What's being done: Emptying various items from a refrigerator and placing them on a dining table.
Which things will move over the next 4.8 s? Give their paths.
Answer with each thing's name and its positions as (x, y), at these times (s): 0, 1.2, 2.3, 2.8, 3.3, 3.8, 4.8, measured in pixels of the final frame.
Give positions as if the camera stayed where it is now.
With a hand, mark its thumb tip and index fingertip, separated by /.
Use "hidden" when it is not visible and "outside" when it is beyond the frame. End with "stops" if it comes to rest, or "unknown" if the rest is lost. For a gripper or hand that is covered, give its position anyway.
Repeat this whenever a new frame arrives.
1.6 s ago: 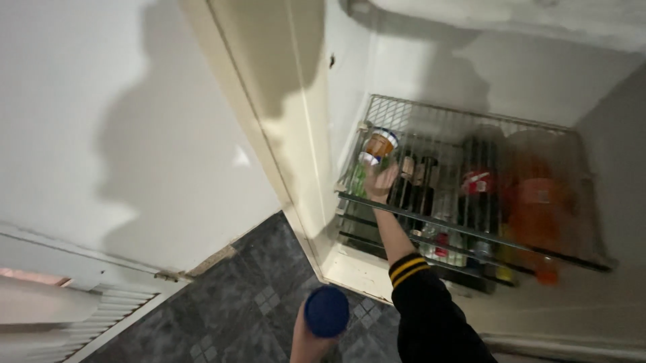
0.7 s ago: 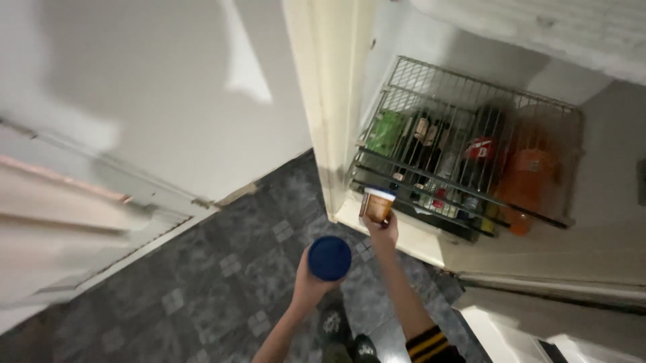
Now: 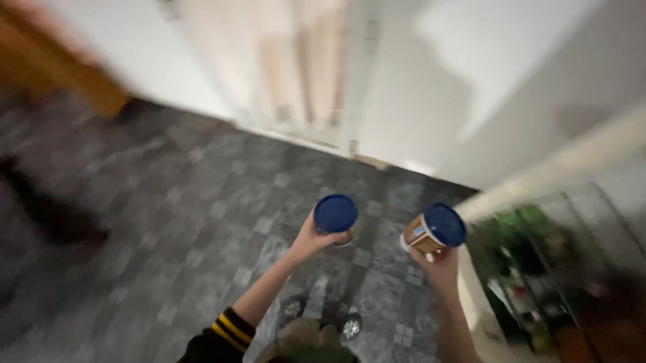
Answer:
brown tub with blue lid: (335, 218) outside outside outside outside outside outside
brown tub with blue lid: (434, 230) outside outside outside outside outside outside
left hand: (339, 233)/(329, 204) outside outside outside outside outside outside
right hand: (409, 247)/(434, 220) outside outside outside outside outside outside

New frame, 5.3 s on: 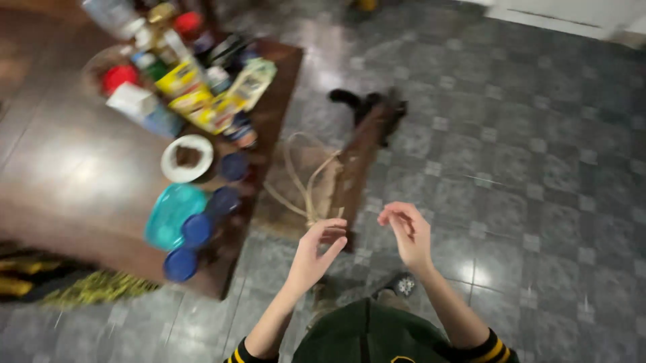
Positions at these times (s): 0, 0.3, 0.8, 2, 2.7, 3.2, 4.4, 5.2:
left hand: (345, 241)/(344, 224) (452, 230)/(453, 220) (453, 189)/(449, 190) outside outside outside outside outside
right hand: (393, 216)/(390, 210) (519, 251)/(518, 242) (600, 275)/(600, 269) outside outside outside outside outside

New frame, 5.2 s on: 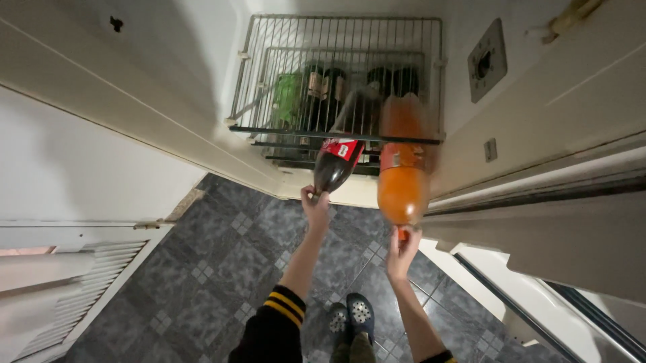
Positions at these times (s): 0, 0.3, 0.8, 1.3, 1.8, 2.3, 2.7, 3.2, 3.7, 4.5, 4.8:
cola bottle with red label: (343, 149) (341, 151) (339, 159) (328, 172) (243, 328) outside outside hidden hidden hidden hidden
orange soda bottle: (403, 164) (402, 175) (405, 193) (394, 302) (381, 357) outside outside outside outside hidden hidden
left hand: (326, 192)/(315, 189) (324, 197)/(312, 194) (319, 201)/(305, 199) (310, 190)/(296, 188) (249, 291)/(241, 280) outside outside outside unknown
right hand: (395, 228)/(401, 227) (396, 240)/(404, 241) (405, 255)/(414, 257) (404, 299)/(407, 288) (387, 343)/(390, 327) outside/(270, 356) outside outside outside unknown

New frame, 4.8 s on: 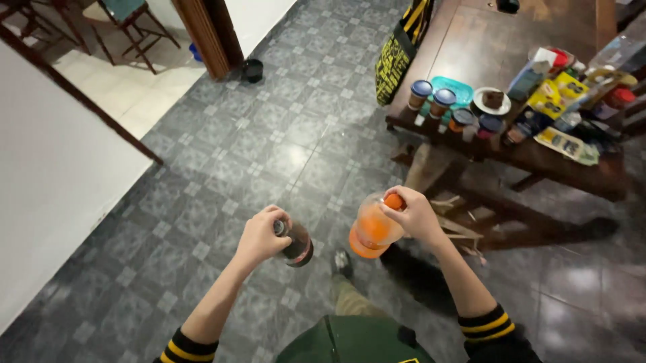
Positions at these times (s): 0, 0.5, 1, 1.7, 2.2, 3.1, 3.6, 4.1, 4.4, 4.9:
cola bottle with red label: (295, 244) (302, 128) (307, 67) (360, 30) (418, 27) (458, 38) (454, 39) (454, 39) (454, 39) hidden
orange soda bottle: (376, 226) (363, 121) (363, 65) (429, 26) (476, 35) (488, 43) (486, 45) (486, 45) (486, 45) hidden
left hand: (287, 236)/(286, 226) (293, 110)/(293, 102) (303, 44)/(306, 38) (363, 6)/(367, 2) (423, 8)/(427, 3) (471, 23)/(475, 18) outside (453, 40)/(458, 34) (446, 117)/(450, 114) (403, 289)/(411, 296)
right hand: (382, 206)/(388, 198) (363, 93)/(369, 89) (365, 26)/(372, 24) outside (487, 3)/(496, 2) (506, 7)/(514, 6) (510, 5)/(526, 5) (489, 81)/(494, 84) (437, 203)/(439, 210) (337, 361)/outside

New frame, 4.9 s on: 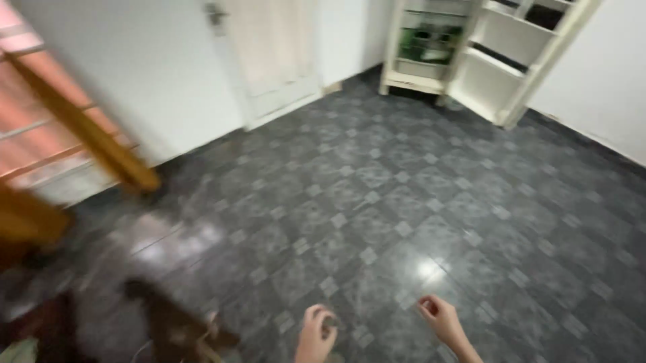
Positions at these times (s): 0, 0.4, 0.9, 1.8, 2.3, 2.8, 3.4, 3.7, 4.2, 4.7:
green glass bottle with dark cap: hidden hidden (442, 25) (442, 25) (442, 25) (442, 25) (442, 25) (446, 30) (445, 40) (445, 39)
green bottle with yellow foil neck: hidden hidden (452, 26) (452, 26) (452, 26) (452, 26) (452, 26) (456, 28) (456, 38) (455, 43)
left hand: (331, 323)/(330, 312) (318, 249)/(317, 247) (344, 147)/(343, 146) (368, 84)/(365, 88) (400, 60)/(399, 62) (423, 59)/(423, 60) (437, 54)/(436, 51) (443, 56)/(439, 54) (444, 66)/(441, 68) (442, 62)/(440, 66)
right hand: (420, 300)/(421, 299) (439, 244)/(441, 245) (442, 191)/(445, 194) (438, 80)/(439, 82) (442, 52)/(443, 53) (440, 50)/(444, 49) (445, 50)/(452, 45) (449, 54)/(451, 52) (444, 62)/(454, 61) (445, 66)/(447, 69)

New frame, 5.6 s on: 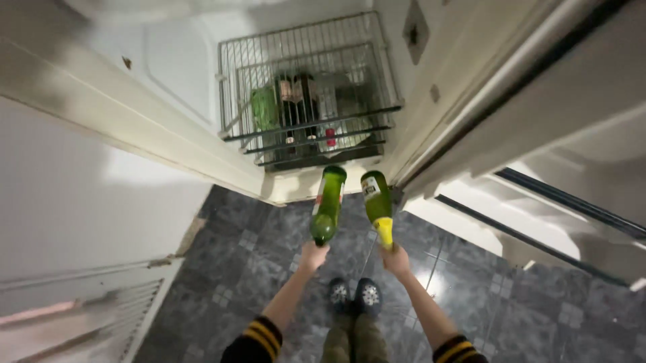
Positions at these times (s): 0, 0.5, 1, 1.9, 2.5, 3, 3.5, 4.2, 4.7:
green glass bottle with dark cap: (328, 206) (357, 286) outside outside hidden hidden hidden hidden hidden
green bottle with yellow foil neck: (378, 204) (459, 301) outside outside outside hidden hidden hidden hidden
left hand: (328, 245)/(324, 250) (327, 329)/(322, 334) outside outside outside outside unknown
right hand: (380, 246)/(383, 249) outside/(462, 356) outside outside outside outside unknown

